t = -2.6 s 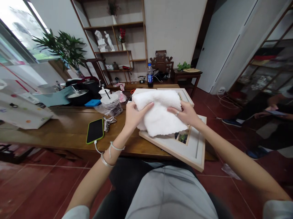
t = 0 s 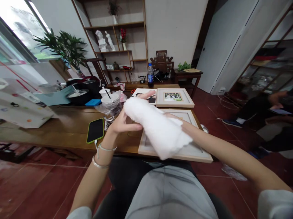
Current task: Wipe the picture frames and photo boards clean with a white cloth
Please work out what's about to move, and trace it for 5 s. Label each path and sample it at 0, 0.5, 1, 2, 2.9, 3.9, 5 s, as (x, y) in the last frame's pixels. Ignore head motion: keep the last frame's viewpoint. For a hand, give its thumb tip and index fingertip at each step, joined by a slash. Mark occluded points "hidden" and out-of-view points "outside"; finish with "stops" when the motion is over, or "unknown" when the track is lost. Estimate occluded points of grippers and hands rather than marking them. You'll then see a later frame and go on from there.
white cloth: (157, 127) (126, 90) (143, 116) (140, 118) (137, 116) (143, 109) (145, 113)
light wooden picture frame with couple photo in warm tones: (172, 130) (172, 130) (171, 130) (163, 130) stops
left hand: (147, 121)/(148, 98) (130, 104)/(132, 96) (149, 123)/(152, 121) (145, 125)/(151, 119) (143, 121)/(148, 119) (148, 116)/(152, 115) (151, 121)/(156, 119)
right hand: (153, 116)/(149, 118) (178, 103)/(178, 102) (185, 123)/(188, 113) (186, 121)/(182, 113) (180, 120)/(176, 114) (185, 130)/(176, 124) (183, 128)/(175, 123)

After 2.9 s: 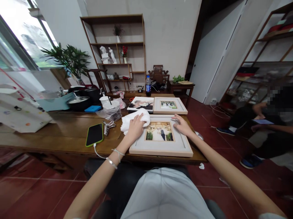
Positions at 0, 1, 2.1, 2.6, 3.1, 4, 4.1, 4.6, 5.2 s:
white cloth: (136, 120) (141, 114) (142, 118) (147, 130) (146, 119) (148, 114) (151, 117) (155, 144) (162, 116)
left hand: (141, 126)/(145, 123) (145, 121)/(149, 120) (149, 126)/(153, 124) (155, 139)/(159, 136) (151, 127)/(156, 126) (155, 124)/(159, 118) (155, 127)/(162, 124) (158, 161)/(168, 158) (165, 123)/(171, 124)
right hand: (175, 125)/(171, 119) (179, 133)/(170, 128) (177, 132)/(170, 127) (178, 134)/(169, 127) (176, 132)/(170, 126) (176, 132)/(170, 126) (176, 131)/(171, 124) (176, 132)/(170, 125) (177, 132)/(169, 126)

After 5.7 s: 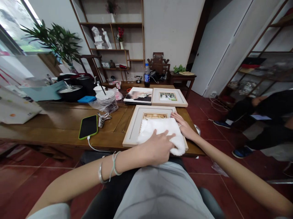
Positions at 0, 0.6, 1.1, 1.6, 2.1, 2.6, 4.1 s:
white cloth: (161, 134) (141, 110) (141, 131) (138, 108) (138, 128) (139, 107) (155, 139)
left hand: (167, 151)/(172, 150) (145, 118)/(153, 117) (132, 143)/(146, 140) (143, 116)/(146, 115) (147, 147)/(150, 145) (148, 116)/(149, 114) (167, 156)/(165, 156)

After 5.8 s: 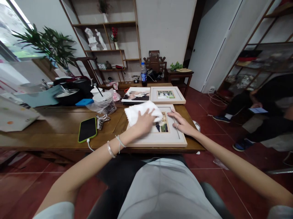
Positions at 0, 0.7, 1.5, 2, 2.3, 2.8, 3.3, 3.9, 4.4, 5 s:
white cloth: (143, 114) (136, 125) (134, 109) (137, 128) (138, 108) (138, 133) (138, 109) (146, 134) (144, 109) (154, 136)
left hand: (151, 122)/(156, 118) (140, 136)/(144, 139) (142, 116)/(143, 116) (147, 141)/(150, 138) (147, 116)/(148, 114) (153, 142)/(149, 143) (150, 118)/(150, 116) (158, 147)/(155, 149) (158, 118)/(158, 115) (168, 148)/(163, 149)

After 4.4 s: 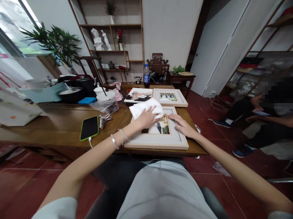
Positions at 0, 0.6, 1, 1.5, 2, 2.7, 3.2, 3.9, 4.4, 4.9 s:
white cloth: (146, 110) (157, 138) (156, 123) (162, 134) (157, 129) (163, 107) (136, 107) (136, 106) (141, 134) (139, 109)
left hand: (160, 120)/(160, 117) (170, 151)/(165, 152) (169, 135)/(168, 132) (177, 149)/(174, 148) (164, 141)/(170, 139) (164, 113)/(167, 115) (135, 114)/(139, 116) (142, 112)/(144, 111) (148, 146)/(151, 148) (147, 118)/(149, 115)

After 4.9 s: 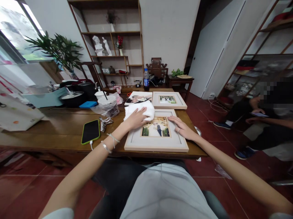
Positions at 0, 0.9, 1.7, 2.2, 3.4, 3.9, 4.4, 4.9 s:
white cloth: (140, 112) (142, 128) (145, 133) (147, 122) (154, 121) (161, 110) (135, 110) (157, 132)
left hand: (148, 121)/(149, 118) (154, 138)/(153, 135) (156, 142)/(152, 141) (155, 132)/(159, 126) (162, 132)/(166, 127) (164, 118)/(171, 115) (138, 117)/(144, 116) (148, 142)/(159, 140)

